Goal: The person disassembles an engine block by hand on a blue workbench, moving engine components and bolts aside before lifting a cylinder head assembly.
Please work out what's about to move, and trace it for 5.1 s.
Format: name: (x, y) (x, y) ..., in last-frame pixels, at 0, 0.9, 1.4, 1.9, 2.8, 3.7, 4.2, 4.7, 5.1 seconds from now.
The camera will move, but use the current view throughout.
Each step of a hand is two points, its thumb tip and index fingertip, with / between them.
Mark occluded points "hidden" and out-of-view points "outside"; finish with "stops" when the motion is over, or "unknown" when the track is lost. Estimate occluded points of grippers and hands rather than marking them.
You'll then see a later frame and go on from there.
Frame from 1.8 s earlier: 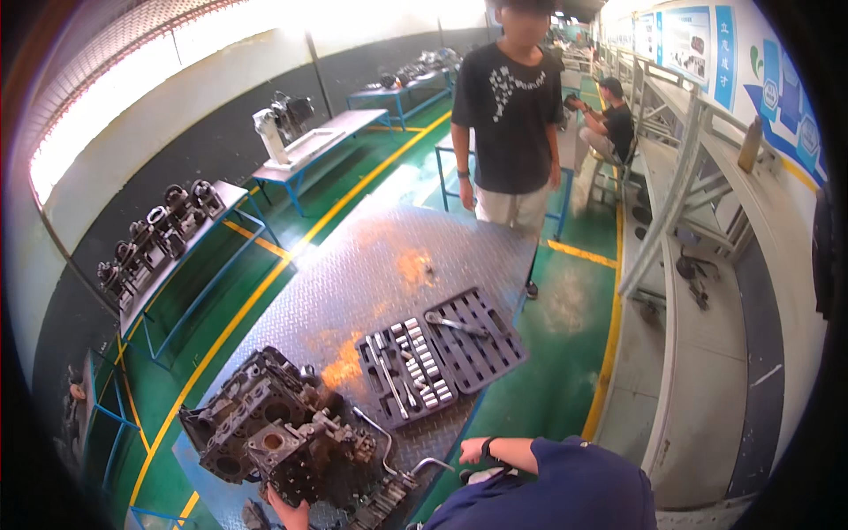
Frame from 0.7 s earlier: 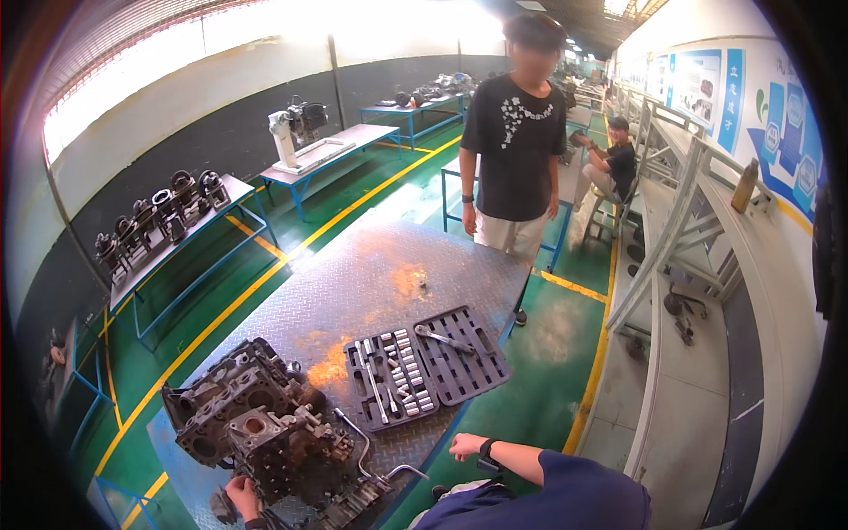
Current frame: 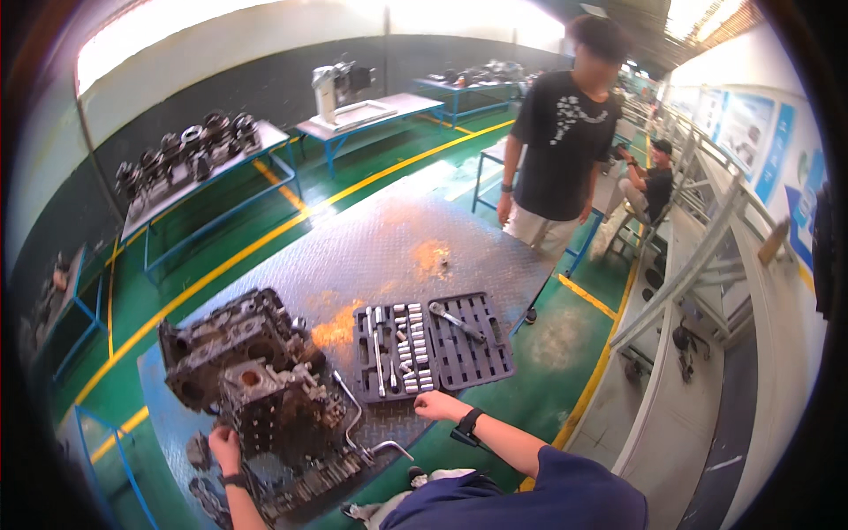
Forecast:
left hand: (230, 431)/(229, 433) outside outside outside (263, 446)/(253, 444) (249, 461)/(242, 458) (246, 502)/(256, 511) (239, 467)/(216, 449) (237, 424)/(203, 385)
right hand: (417, 411)/(416, 408) (345, 404)/(329, 380) (250, 416)/(222, 379) (235, 397)/(218, 369) (240, 391)/(227, 368) (303, 411)/(296, 376) (379, 472)/(372, 452) (380, 462)/(375, 442) (360, 442)/(350, 418)

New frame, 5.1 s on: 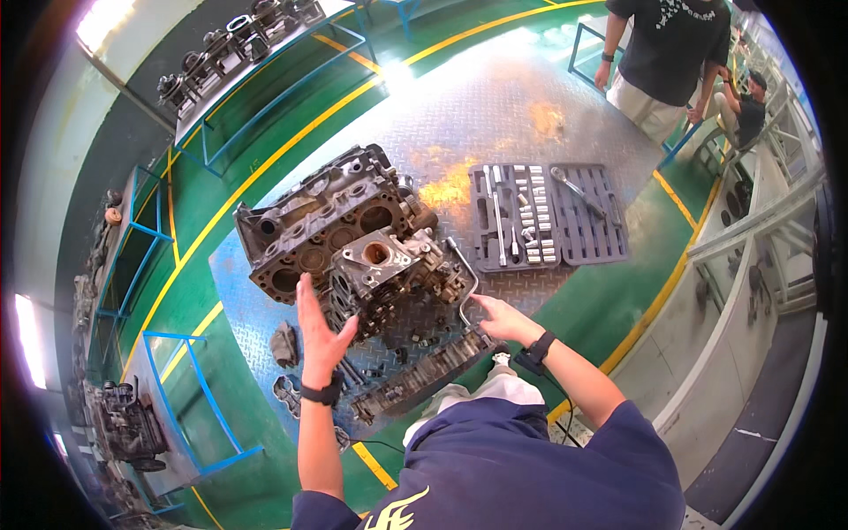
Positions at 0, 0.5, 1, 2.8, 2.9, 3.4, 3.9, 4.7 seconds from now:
left hand: (352, 318)/(307, 277) (348, 414)/(320, 397) (338, 423)/(315, 413) (360, 341)/(353, 341) (361, 341)/(353, 341) (366, 340)/(360, 342) (367, 341)/(361, 341) (372, 340)/(369, 340)
right hand: (484, 323)/(473, 294) (487, 306)/(476, 275) (417, 265)/(399, 217) (353, 278)/(334, 252) (353, 278)/(334, 253) (370, 276)/(352, 251) (365, 282)/(350, 253) (373, 282)/(356, 254)

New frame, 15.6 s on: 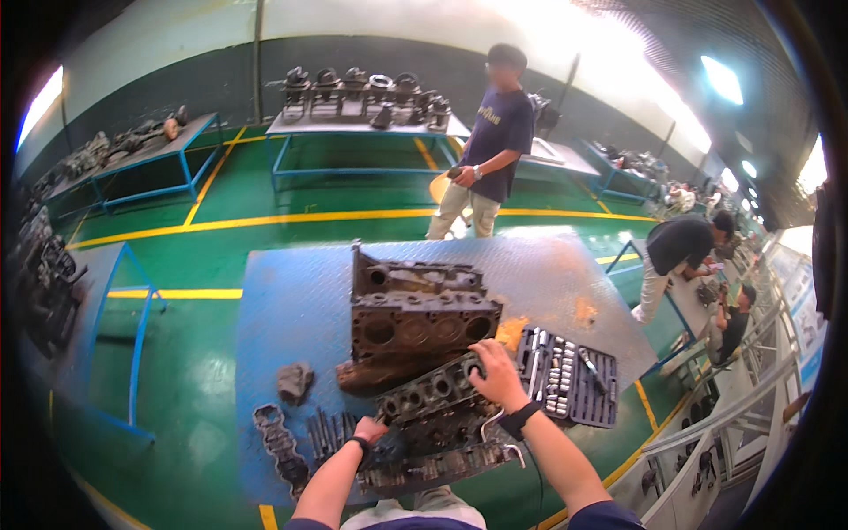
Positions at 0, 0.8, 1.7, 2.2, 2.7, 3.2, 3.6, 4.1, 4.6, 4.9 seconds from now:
left hand: (385, 429)/(377, 430) (387, 425)/(381, 427) (392, 421)/(388, 423) (391, 417)/(387, 417) (390, 415)/(388, 415) (398, 416)/(392, 416) (388, 417)/(382, 418) stops
right hand: (476, 369)/(475, 348) (480, 363)/(478, 341) (484, 362)/(480, 341) (483, 363)/(478, 340) (474, 358)/(472, 334) (494, 361)/(488, 337) (481, 356)/(475, 335) stops

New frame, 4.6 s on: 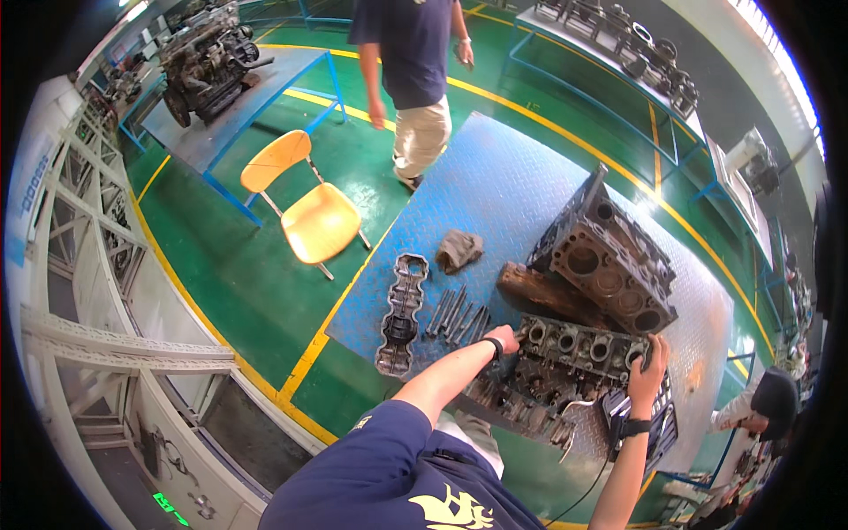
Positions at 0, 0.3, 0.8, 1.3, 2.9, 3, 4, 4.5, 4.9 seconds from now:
yellow chair with metal frame: (309, 209) (309, 209) (309, 209) (309, 209) (309, 209) (309, 209) (309, 209) (309, 209) (293, 286)
left hand: (514, 344)/(507, 341) (514, 342)/(508, 337) (515, 342)/(508, 339) (489, 321)/(472, 299) (277, 171)/(273, 169) (273, 168)/(271, 166) (274, 188)/(275, 189) (237, 212)/(239, 215) (239, 249)/(242, 253)
right hand: (643, 361)/(653, 337) (643, 358)/(653, 333) (643, 359)/(653, 336) (631, 353)/(642, 333) (418, 484)/(450, 486) (402, 476)/(427, 477) (316, 474)/(326, 474) (293, 412)/(302, 409) (266, 426)/(274, 426)

